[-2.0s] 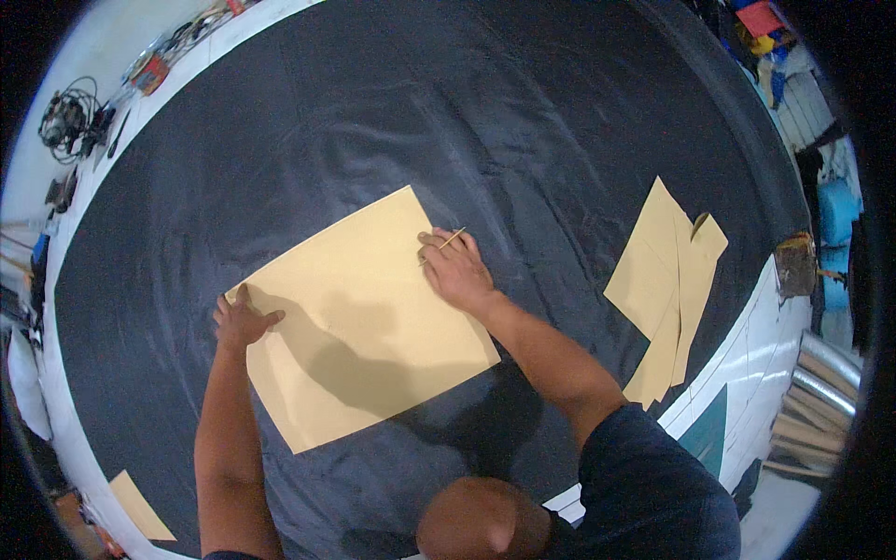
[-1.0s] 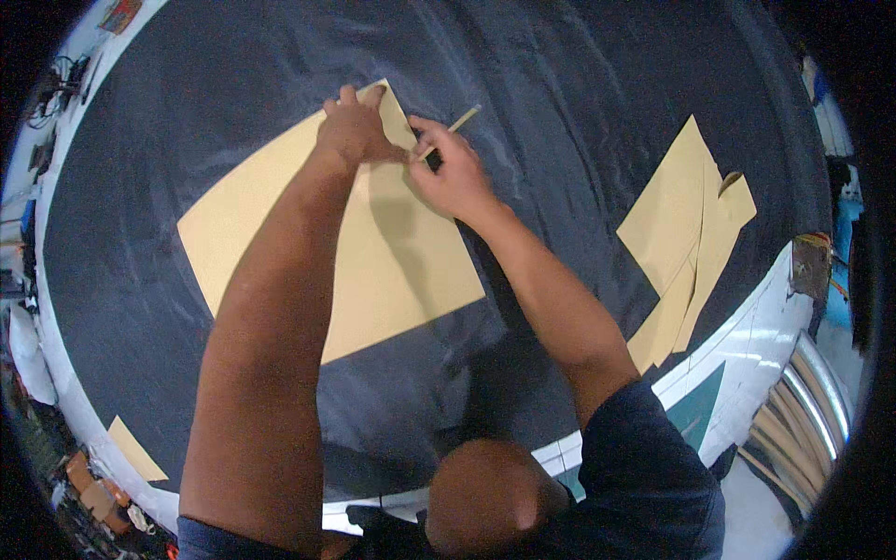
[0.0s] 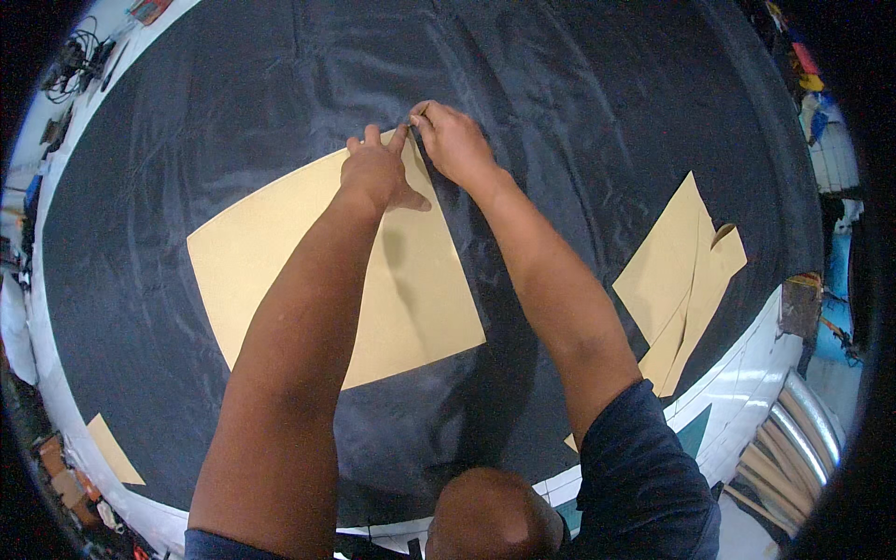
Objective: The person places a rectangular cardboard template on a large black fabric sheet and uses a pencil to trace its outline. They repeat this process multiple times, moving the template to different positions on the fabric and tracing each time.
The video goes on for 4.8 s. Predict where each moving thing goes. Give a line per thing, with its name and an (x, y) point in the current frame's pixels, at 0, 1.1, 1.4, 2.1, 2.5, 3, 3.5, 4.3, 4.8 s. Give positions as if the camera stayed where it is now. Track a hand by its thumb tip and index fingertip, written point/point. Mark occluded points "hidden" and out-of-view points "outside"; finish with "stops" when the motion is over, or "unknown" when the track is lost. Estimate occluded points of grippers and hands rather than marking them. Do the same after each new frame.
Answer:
pencil: (417, 119) (429, 172) (433, 198) (465, 269) (478, 315) (489, 329) (471, 285) (413, 127) (480, 319)
right hand: (415, 116)/(417, 114) (437, 178)/(433, 171) (445, 206)/(440, 197) (473, 276)/(468, 267) (486, 321)/(482, 308) (491, 338)/(490, 325) (474, 291)/(474, 280) (416, 137)/(417, 128) (488, 328)/(479, 314)

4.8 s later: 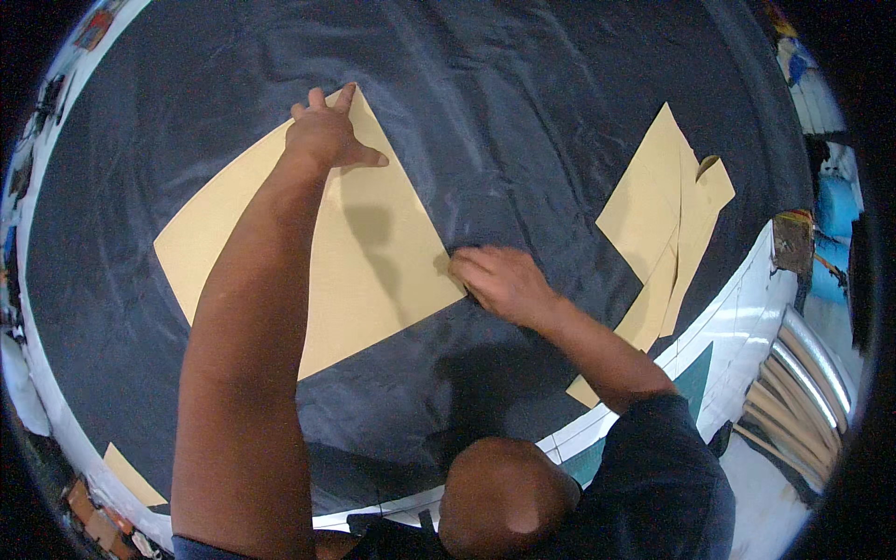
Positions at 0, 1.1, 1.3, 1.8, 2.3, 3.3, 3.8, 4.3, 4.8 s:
large rectangular cardboard template: (319, 238) (262, 160) (234, 95) (241, 94) (241, 94) (233, 97) (240, 99) (222, 105) (229, 103)
pencil: (455, 272) (495, 242) (485, 237) (492, 241) (514, 230) (234, 123) (240, 124) (234, 91) (384, 30)
left hand: (376, 167)/(349, 85) (264, 229)/(222, 210) (192, 150)/(159, 144) (162, 391)/(146, 362) (238, 470)/(221, 457) (239, 364)/(212, 365) (239, 372)/(211, 373) (221, 387)/(203, 393) (170, 251)/(148, 195)
right hand: (465, 280)/(453, 266) (477, 263)/(478, 245) (470, 262)/(471, 242) (476, 260)/(478, 242) (495, 243)/(498, 227) (233, 153)/(228, 122) (238, 166)/(233, 132) (240, 109)/(242, 96) (377, 62)/(365, 40)

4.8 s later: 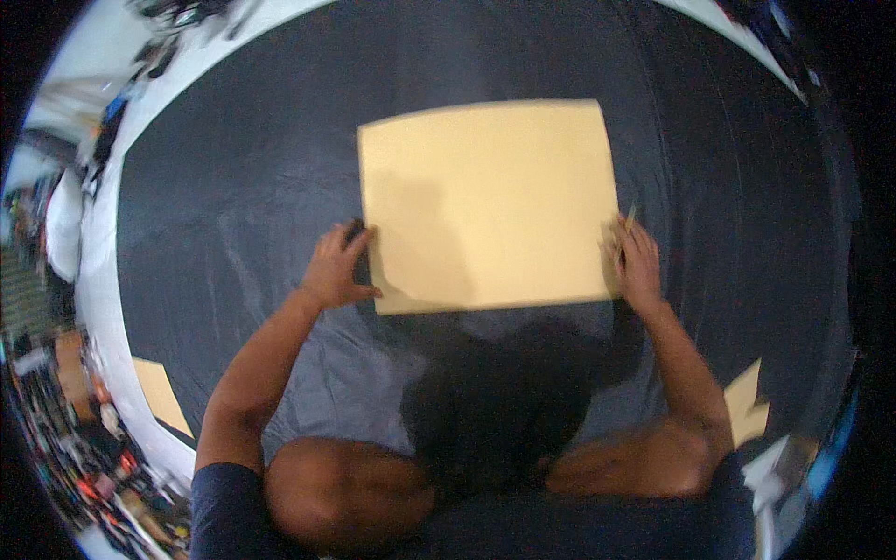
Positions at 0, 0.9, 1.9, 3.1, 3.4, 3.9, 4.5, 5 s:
large rectangular cardboard template: (490, 206) (470, 193) (471, 188) (474, 184) (482, 188) (473, 192) (479, 184) (478, 181)
pencil: (627, 227) (620, 229) (645, 238) (645, 235) (646, 242) (629, 229) (648, 232) (651, 230)
left hand: (373, 289)/(367, 227) (344, 272)/(341, 217) (367, 278)/(359, 218) (370, 289)/(360, 219) (366, 287)/(359, 222) (342, 288)/(337, 223) (362, 281)/(354, 215) (367, 283)/(359, 215)
right hand: (609, 248)/(611, 224) (595, 249)/(610, 218) (625, 250)/(638, 222) (624, 255)/(638, 226) (621, 257)/(637, 228) (602, 252)/(619, 220) (624, 251)/(639, 221) (629, 249)/(642, 219)

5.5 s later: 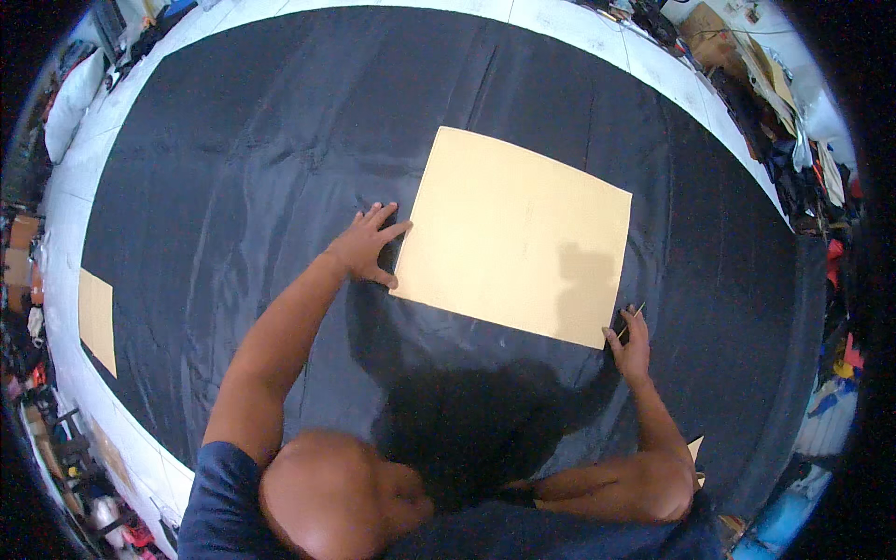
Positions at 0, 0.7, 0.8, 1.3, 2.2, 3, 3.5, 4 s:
pencil: (630, 321) (625, 322) (624, 316) (624, 317) (623, 314) (601, 307) (604, 316) (580, 220)
left hand: (391, 289)/(409, 223) (381, 286)/(402, 223) (378, 284)/(399, 220) (374, 282)/(397, 217) (376, 279)/(399, 220) (426, 249)/(420, 204) (481, 177)/(462, 148) (482, 181)/(463, 151)
right hand: (607, 331)/(625, 312) (604, 332)/(622, 312) (602, 330)/(620, 310) (599, 328)/(617, 308) (599, 326)/(616, 306) (585, 323)/(593, 300) (584, 337)/(593, 312) (584, 227)/(580, 217)

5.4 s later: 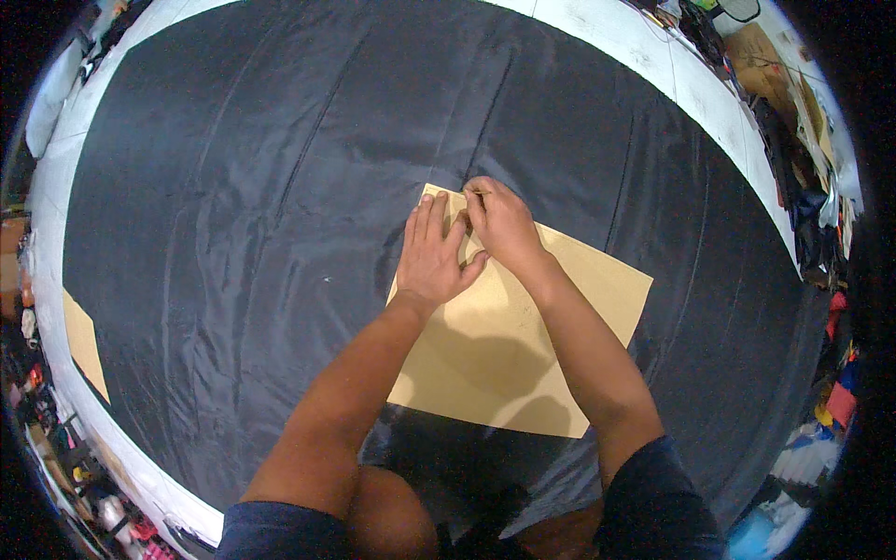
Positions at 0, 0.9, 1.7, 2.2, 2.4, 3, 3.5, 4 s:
pencil: (477, 193) (537, 218) (565, 232) (604, 254) (636, 271) (637, 273) (651, 280) (659, 282)
right hand: (466, 190)/(465, 187) (529, 216)/(527, 213) (562, 234)/(562, 230) (598, 252)/(596, 248) (623, 263)/(622, 261) (635, 269)/(635, 268) (649, 273)/(648, 274) (655, 276)/(656, 276)

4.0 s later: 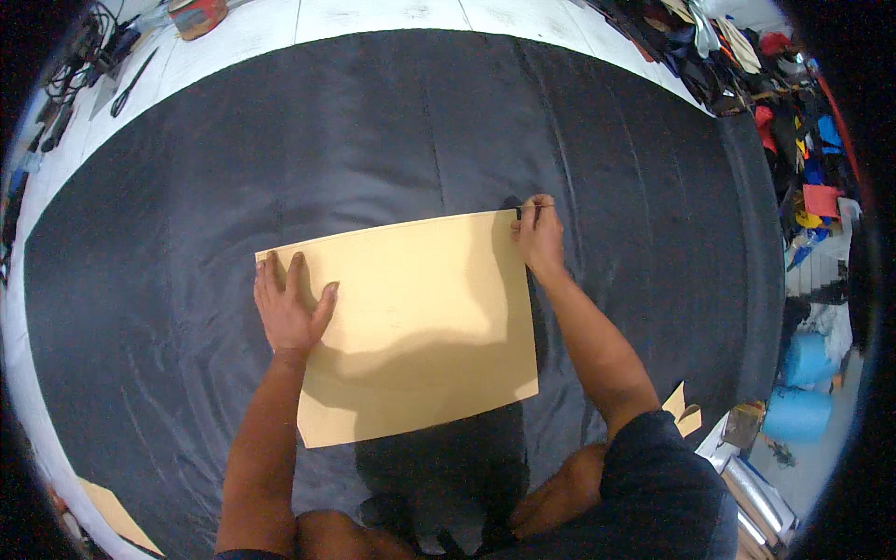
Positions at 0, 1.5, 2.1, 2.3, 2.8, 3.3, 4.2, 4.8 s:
pencil: (535, 206) (453, 211) (498, 200) (490, 196) (497, 196) (512, 202) (514, 218) (517, 244)
left hand: (329, 287)/(296, 255) (329, 285)/(293, 258) (305, 281)/(272, 253) (317, 258)/(281, 236) (493, 268)/(478, 228) (499, 273)/(489, 211) stops
right hand: (526, 202)/(529, 202) (440, 214)/(441, 211) (495, 200)/(494, 198) (496, 198)/(494, 196) (498, 196)/(496, 196) (514, 199)/(511, 197) (515, 219)/(513, 213) (523, 247)/(519, 240)

